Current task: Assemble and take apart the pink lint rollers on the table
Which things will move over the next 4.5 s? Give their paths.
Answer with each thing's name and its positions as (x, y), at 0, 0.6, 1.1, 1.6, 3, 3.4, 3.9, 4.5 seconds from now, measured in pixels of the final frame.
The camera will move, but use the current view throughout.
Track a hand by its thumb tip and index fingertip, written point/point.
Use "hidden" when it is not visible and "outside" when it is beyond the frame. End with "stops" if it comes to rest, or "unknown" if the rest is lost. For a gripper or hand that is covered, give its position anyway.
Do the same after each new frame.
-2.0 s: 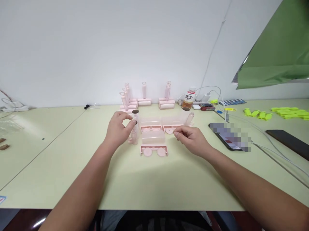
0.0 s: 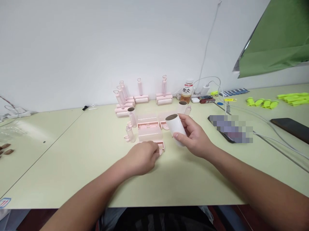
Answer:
white lint paper roll: (177, 129) (167, 141) (168, 142) (169, 142) (177, 140) (175, 136) (172, 129) (169, 130)
round pink end cap: (157, 143) (147, 128) (158, 133) (160, 134) (173, 124) hidden hidden hidden
round pink end cap: (145, 149) (145, 149) hidden hidden hidden (152, 139) (148, 131) (147, 131)
left hand: (156, 153)/(156, 157) (146, 124)/(149, 122) (158, 134)/(152, 134) (160, 137)/(159, 136) (159, 152)/(158, 156) (159, 143)/(156, 141) (149, 127)/(139, 136) (149, 128)/(139, 136)
right hand: (173, 134)/(172, 117) (167, 151)/(161, 129) (166, 152)/(159, 131) (166, 152)/(160, 128) (172, 139)/(172, 123) (173, 129)/(177, 123) (177, 127)/(180, 118) (175, 129)/(175, 124)

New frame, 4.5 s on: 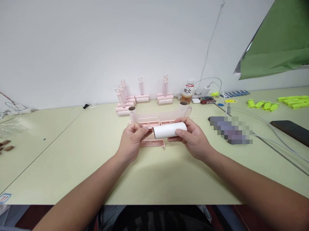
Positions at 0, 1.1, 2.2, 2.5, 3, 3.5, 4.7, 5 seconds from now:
white lint paper roll: (170, 130) (173, 127) (165, 139) (169, 133) (174, 130) (173, 131) (169, 128) (175, 136)
round pink end cap: hidden hidden hidden hidden hidden hidden (188, 129) (192, 138)
round pink end cap: (148, 130) hidden (161, 172) (158, 165) (157, 160) (154, 133) (150, 128) (155, 127)
left hand: (150, 127)/(140, 136) (161, 178)/(160, 174) (154, 176)/(160, 177) (155, 168)/(157, 167) (158, 164)/(155, 162) (157, 138)/(154, 129) (152, 131)/(155, 125) (158, 137)/(161, 136)
right hand: (175, 129)/(176, 124) (178, 127)/(180, 122) (168, 139)/(170, 132) (172, 132)/(174, 127) (180, 127)/(180, 123) (180, 127)/(180, 123) (185, 122)/(172, 117) (196, 133)/(166, 125)

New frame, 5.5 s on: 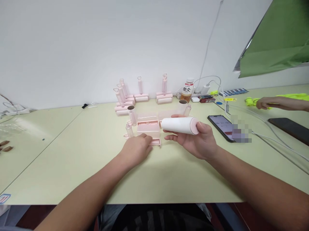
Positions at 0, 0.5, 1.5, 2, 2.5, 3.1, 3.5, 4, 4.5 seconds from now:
white lint paper roll: (179, 125) (181, 123) (162, 146) (163, 149) (166, 154) (166, 155) (169, 159) (170, 163) (165, 169)
round pink end cap: (194, 126) (200, 119) (167, 130) (168, 133) (171, 140) (168, 142) (169, 143) (169, 149) (166, 152)
pink roller frame: (152, 142) (149, 142) (152, 139) (153, 142) (157, 149) (157, 153) (160, 156) (160, 162) (158, 164)
left hand: (150, 146)/(149, 146) (151, 145)/(148, 146) (155, 130)/(153, 136) (154, 131)/(155, 136) (162, 146)/(164, 134) (163, 147)/(167, 140) (158, 152)/(169, 145) (159, 158)/(172, 151) (156, 161)/(167, 157)
right hand: (196, 121)/(175, 118) (199, 110)/(175, 118) (168, 128)/(151, 148) (168, 128)/(150, 145) (165, 135)/(154, 145) (169, 130)/(157, 154) (164, 139)/(159, 159) (164, 150)/(162, 166) (163, 157)/(157, 167)

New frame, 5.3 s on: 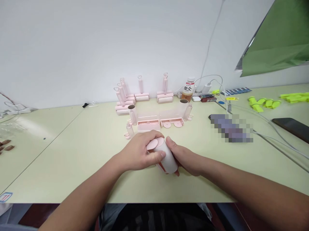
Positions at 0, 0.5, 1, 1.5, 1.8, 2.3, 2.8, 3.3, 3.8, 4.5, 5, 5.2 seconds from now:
white lint paper roll: (167, 156) (163, 152) (163, 153) (163, 151) (165, 146) (171, 141) (172, 143) (172, 141) (174, 146) hidden hidden hidden
round pink end cap: (159, 142) (154, 141) (155, 143) (155, 142) (155, 138) (164, 128) (166, 126) hidden hidden hidden hidden hidden
pink roller frame: (157, 158) (152, 149) (153, 150) (153, 150) (153, 146) (162, 145) (164, 147) (167, 146) (173, 154) (175, 153) stops
clear pink roller handle: (130, 130) (130, 130) (130, 130) (130, 130) (130, 130) (130, 130) (130, 130) (129, 129) (129, 130) (159, 150) (175, 132) (177, 133)
pink handle plug with heart loop: (127, 135) (127, 135) (127, 135) (127, 135) (127, 135) (127, 135) (127, 135) hidden hidden (155, 155) (154, 138) (154, 138)
left hand: (162, 153)/(164, 144) (162, 147)/(158, 142) (166, 153)/(158, 143) (166, 150)/(159, 140) (165, 146)/(159, 136) (164, 144)/(158, 143) (163, 142)/(157, 145) (136, 133)/(128, 128) (132, 139)/(127, 137) (161, 164)/(157, 161) (156, 132)/(153, 137) (157, 132)/(154, 135)
right hand: (163, 137)/(158, 161) (156, 166)/(156, 154) (157, 168)/(156, 154) (156, 165)/(157, 153) (158, 157)/(158, 146) (166, 146)/(161, 140) (166, 142)/(162, 131) (167, 138)/(164, 133) (172, 147)/(167, 141) (160, 156)/(158, 146) (180, 128)/(183, 128) (178, 133)/(180, 130)

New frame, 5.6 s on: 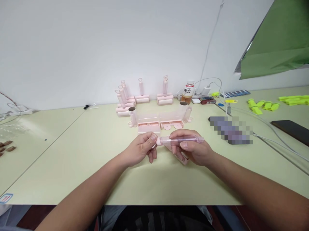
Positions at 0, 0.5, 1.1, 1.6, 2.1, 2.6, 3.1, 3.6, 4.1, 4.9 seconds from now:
white lint paper roll: (177, 148) (177, 148) (177, 148) (177, 147) (177, 146) (192, 131) (189, 133) (182, 136) (203, 139) (162, 134)
pink roller frame: (177, 154) (177, 154) (177, 154) (177, 154) (177, 155) (184, 134) (181, 137) (175, 140) (190, 148) (167, 144)
clear pink roller handle: (180, 140) (180, 144) (181, 145) (171, 149) (163, 138) (164, 138) (165, 140) (160, 144) (167, 148) (179, 161)
pink handle plug with heart loop: (157, 141) (158, 146) (158, 145) hidden hidden hidden hidden hidden hidden (187, 176)
left hand: (160, 135)/(156, 145) (159, 139)/(152, 153) (160, 138)/(153, 152) (167, 153)/(166, 144) (159, 143)/(159, 144) (159, 146)/(161, 139) (161, 147)/(162, 138) (159, 148)/(160, 139) (167, 155)/(168, 145) (149, 140)/(151, 128)
right hand: (180, 145)/(170, 139) (177, 146)/(169, 144) (175, 146)/(169, 145) (168, 156)/(165, 139) (174, 152)/(167, 139) (183, 126)/(177, 118) (180, 129)/(174, 119) (175, 133)/(171, 126) (183, 124)/(166, 131) (167, 160)/(176, 157)

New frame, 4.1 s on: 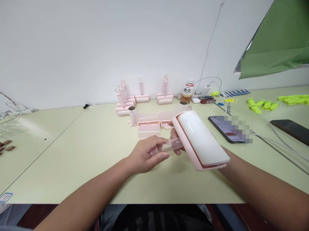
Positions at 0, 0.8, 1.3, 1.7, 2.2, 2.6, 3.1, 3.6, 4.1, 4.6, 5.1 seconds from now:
white lint paper roll: (203, 138) (162, 133) (151, 152) (154, 139) (156, 134) stops
pink roller frame: (189, 147) (166, 143) (159, 157) (161, 144) (162, 139) stops
clear pink roller handle: (167, 147) (178, 160) (176, 160) (177, 154) (178, 153) (178, 153) (178, 153) (179, 155) stops
pink handle plug with heart loop: hidden (186, 175) (195, 172) (194, 167) (195, 166) (195, 167) stops
translucent pink roller cover: (149, 132) (149, 130) (150, 132) (147, 124) (149, 126) (152, 129) (154, 131) (158, 133) stops
left hand: (167, 154)/(167, 144) (148, 139)/(151, 127) (148, 139)/(148, 128) (143, 124)/(145, 120) (145, 127)/(146, 121) (149, 131)/(150, 122) (151, 131)/(152, 124) (156, 135)/(158, 128) stops
right hand: (183, 123)/(165, 130) (167, 159)/(176, 156) (167, 167)/(175, 163) (165, 154)/(171, 153) (165, 148)/(172, 149) (163, 148)/(171, 149) (163, 146)/(170, 149) (163, 147)/(167, 150) stops

